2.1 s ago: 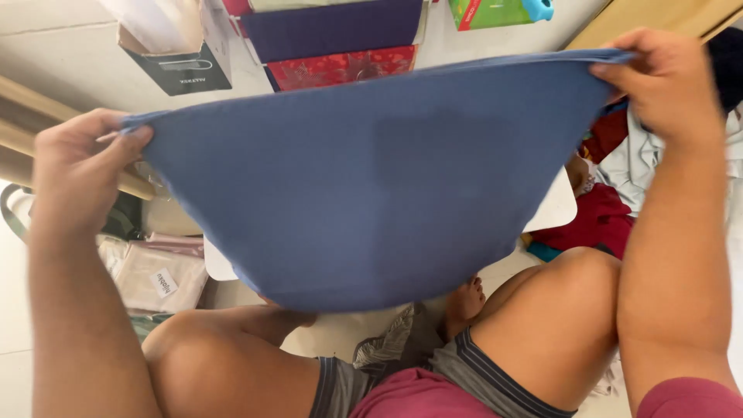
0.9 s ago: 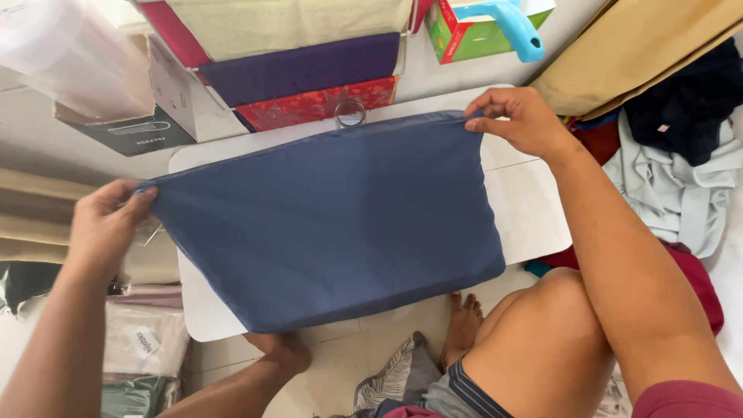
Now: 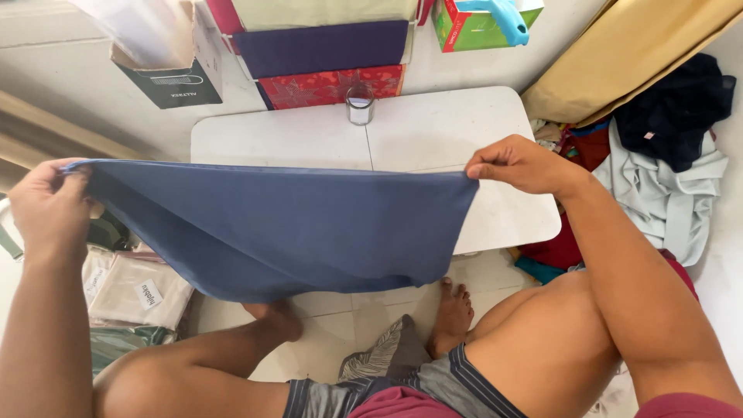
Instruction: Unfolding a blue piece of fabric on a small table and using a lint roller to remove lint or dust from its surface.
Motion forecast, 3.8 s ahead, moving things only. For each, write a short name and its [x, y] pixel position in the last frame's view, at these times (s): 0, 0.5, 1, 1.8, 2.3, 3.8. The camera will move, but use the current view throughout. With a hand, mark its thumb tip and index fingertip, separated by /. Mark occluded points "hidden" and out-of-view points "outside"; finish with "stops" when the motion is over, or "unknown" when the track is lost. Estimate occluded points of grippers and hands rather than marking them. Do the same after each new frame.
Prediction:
blue fabric: [300, 230] [304, 228] [307, 227] [312, 231] [313, 235] [288, 236]
left hand: [82, 168]/[86, 165] [145, 165]/[145, 164] [167, 177]/[161, 172] [186, 204]/[184, 192] [183, 213]/[181, 207] [112, 188]/[111, 181]
right hand: [473, 174]/[467, 181] [447, 175]/[441, 172] [433, 184]/[428, 184] [420, 191]/[412, 173] [420, 190]/[419, 187] [414, 206]/[414, 201]

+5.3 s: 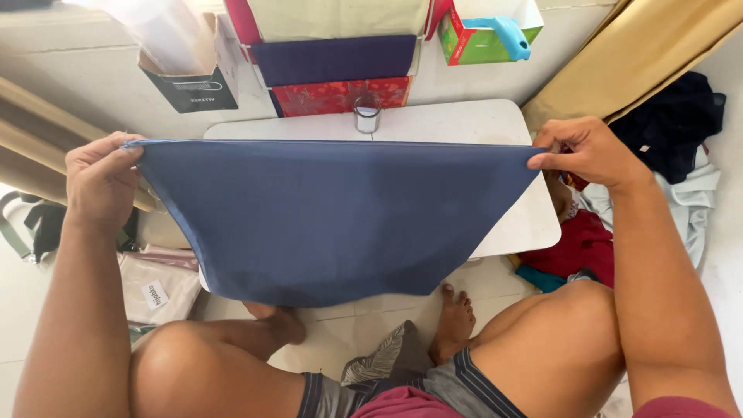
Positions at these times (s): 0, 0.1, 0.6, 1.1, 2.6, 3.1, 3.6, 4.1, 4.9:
blue fabric: [337, 218] [339, 215] [349, 224] [360, 238] [370, 208] [371, 201] [365, 203] [365, 204] [364, 222]
left hand: [133, 149]/[143, 140] [134, 151]/[144, 141] [169, 153]/[178, 156] [155, 156]/[163, 163] [244, 150]/[239, 149] [246, 143]/[244, 142] [240, 144]/[241, 137] [221, 167]/[228, 167] [233, 156]/[233, 153]
right hand: [532, 166]/[538, 163] [536, 164]/[545, 162] [527, 171]/[525, 157] [556, 177]/[566, 168] [477, 139]/[475, 131] [471, 126]/[468, 118] [472, 137]/[472, 129] [497, 149]/[495, 146] [485, 130]/[486, 122]

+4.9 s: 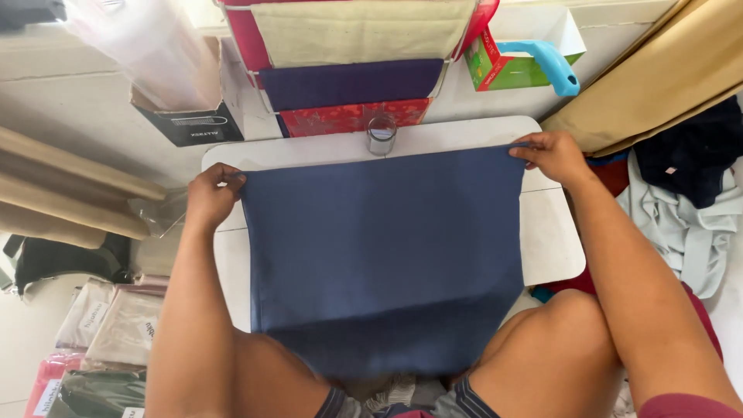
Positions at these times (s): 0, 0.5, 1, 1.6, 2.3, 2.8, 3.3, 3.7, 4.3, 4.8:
blue fabric: [383, 253] [383, 233] stops
blue-handled lint roller: [540, 52] [540, 52] [540, 52] [540, 52] [540, 52] [605, 28] [512, 241] [480, 150] [522, 262] [485, 170]
left hand: [239, 180]/[239, 177] [251, 178]/[250, 176] [318, 212]/[296, 183] [319, 210]/[295, 178] [326, 245]/[309, 208] [312, 266]/[302, 238] [315, 271]/[306, 249] [312, 267]/[306, 254] [293, 277]/[294, 254] [295, 278]/[289, 260]
right hand: [514, 153]/[515, 144] [485, 154]/[484, 150] [438, 206]/[449, 166] [436, 203]/[446, 159] [497, 99]/[540, 74] [598, 92]/[624, 51] [521, 261]/[524, 244] [490, 171]/[491, 153] [535, 276]/[531, 259] [488, 202]/[492, 179]

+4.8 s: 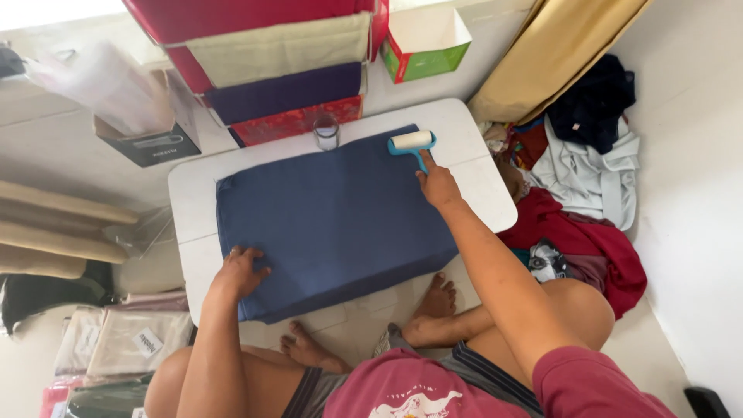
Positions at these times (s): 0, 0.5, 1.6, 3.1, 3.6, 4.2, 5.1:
blue-handled lint roller: [413, 146] [442, 237] [287, 279] [456, 218] [390, 212] [234, 275] [438, 197]
left hand: [265, 270]/[258, 256] [270, 268]/[260, 255] [232, 278]/[227, 267] [244, 284]/[245, 263] [227, 264]/[217, 252] [215, 269]/[214, 248] [229, 278]/[236, 254]
right hand: [421, 173]/[422, 153] [457, 260]/[453, 239] [315, 276]/[296, 273] [482, 218]/[465, 210] [416, 211]/[402, 206] [264, 268]/[243, 264] [465, 196]/[449, 190]

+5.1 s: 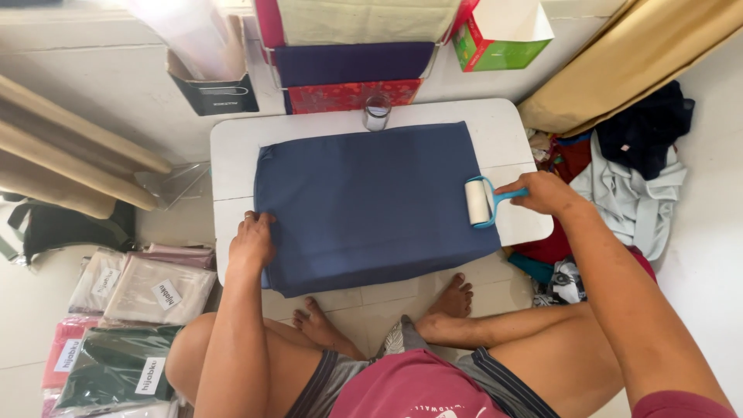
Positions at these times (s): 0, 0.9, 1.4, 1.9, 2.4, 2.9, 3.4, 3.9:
blue-handled lint roller: [485, 200] [294, 211] [478, 186] [388, 189] [274, 195] [437, 169] [446, 169] [293, 185]
left hand: [261, 245]/[271, 223] [255, 243]/[262, 217] [272, 247]/[267, 229] [270, 244]/[265, 224] [254, 237]/[257, 217] [271, 244]/[257, 219] stops
right hand: [512, 203]/[496, 194] [325, 213]/[304, 205] [500, 188]/[484, 180] [413, 190]/[395, 183] [304, 194]/[283, 187] [466, 171]/[446, 162] [476, 170]/[457, 160] [317, 181]/[299, 175]

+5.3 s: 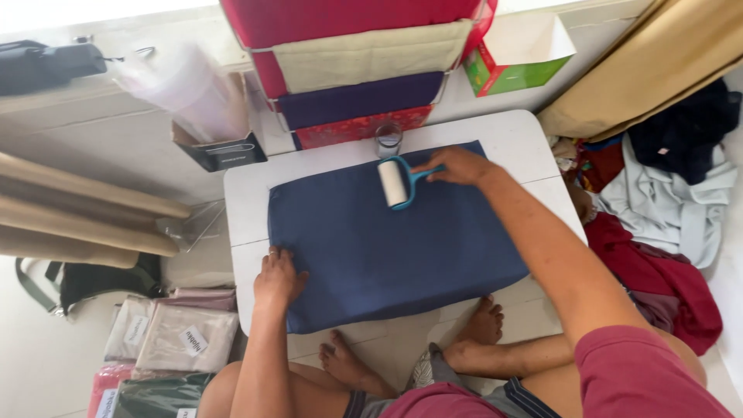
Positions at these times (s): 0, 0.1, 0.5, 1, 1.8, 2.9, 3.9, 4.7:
blue-handled lint roller: [402, 181] [432, 174] [493, 169] [472, 159] [509, 258] [409, 284] [507, 255] [480, 172]
left hand: [305, 277]/[288, 259] [303, 277]/[287, 260] [301, 275]/[286, 260] [301, 277]/[291, 257] [297, 295]/[289, 261] [283, 284]/[278, 274] [299, 293]/[289, 279] [300, 292]/[286, 279]
right hand: [427, 181]/[411, 172] [458, 175]/[442, 164] [516, 177]/[505, 164] [481, 176]/[481, 161] [522, 279]/[519, 261] [433, 285]/[421, 277] [537, 264]/[524, 249] [488, 189]/[492, 176]

